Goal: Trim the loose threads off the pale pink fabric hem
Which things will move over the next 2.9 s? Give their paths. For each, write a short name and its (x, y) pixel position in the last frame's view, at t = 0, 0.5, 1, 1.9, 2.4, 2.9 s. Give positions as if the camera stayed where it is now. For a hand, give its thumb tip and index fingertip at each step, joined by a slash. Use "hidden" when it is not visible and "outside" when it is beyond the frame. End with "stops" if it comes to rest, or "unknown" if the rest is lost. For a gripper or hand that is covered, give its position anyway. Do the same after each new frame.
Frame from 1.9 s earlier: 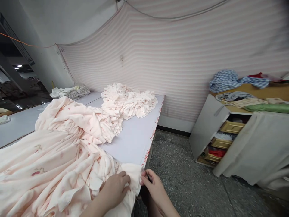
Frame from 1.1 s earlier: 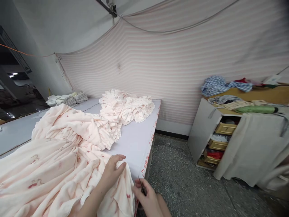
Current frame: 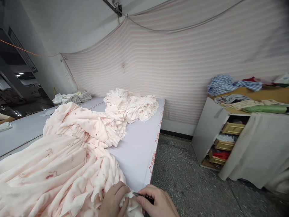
black thread snips: (144, 197) (145, 198) (144, 198) (138, 192) (138, 189) (137, 181)
left hand: (125, 196)/(129, 196) (126, 194)/(128, 197) (124, 195)/(128, 196) (125, 183)/(127, 190) (127, 183)/(125, 192) (127, 184)/(127, 194)
right hand: (140, 197)/(139, 202) (140, 197)/(138, 202) (139, 198)/(138, 204) (131, 191)/(131, 190) (131, 191)/(131, 185) (132, 180)/(132, 185)

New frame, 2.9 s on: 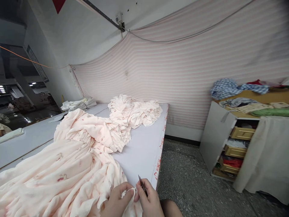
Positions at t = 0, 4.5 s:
bundle of pale pink fabric: (85, 162) (65, 211)
black thread snips: (143, 186) outside
left hand: (133, 189)/(133, 199) outside
right hand: (138, 184)/(138, 190) outside

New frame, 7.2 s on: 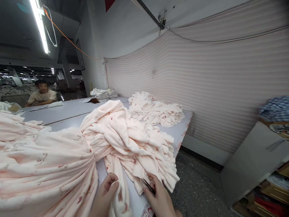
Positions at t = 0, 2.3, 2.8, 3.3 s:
bundle of pale pink fabric: (93, 158) hidden (95, 157) (100, 155)
black thread snips: (149, 187) hidden (154, 193) (163, 184)

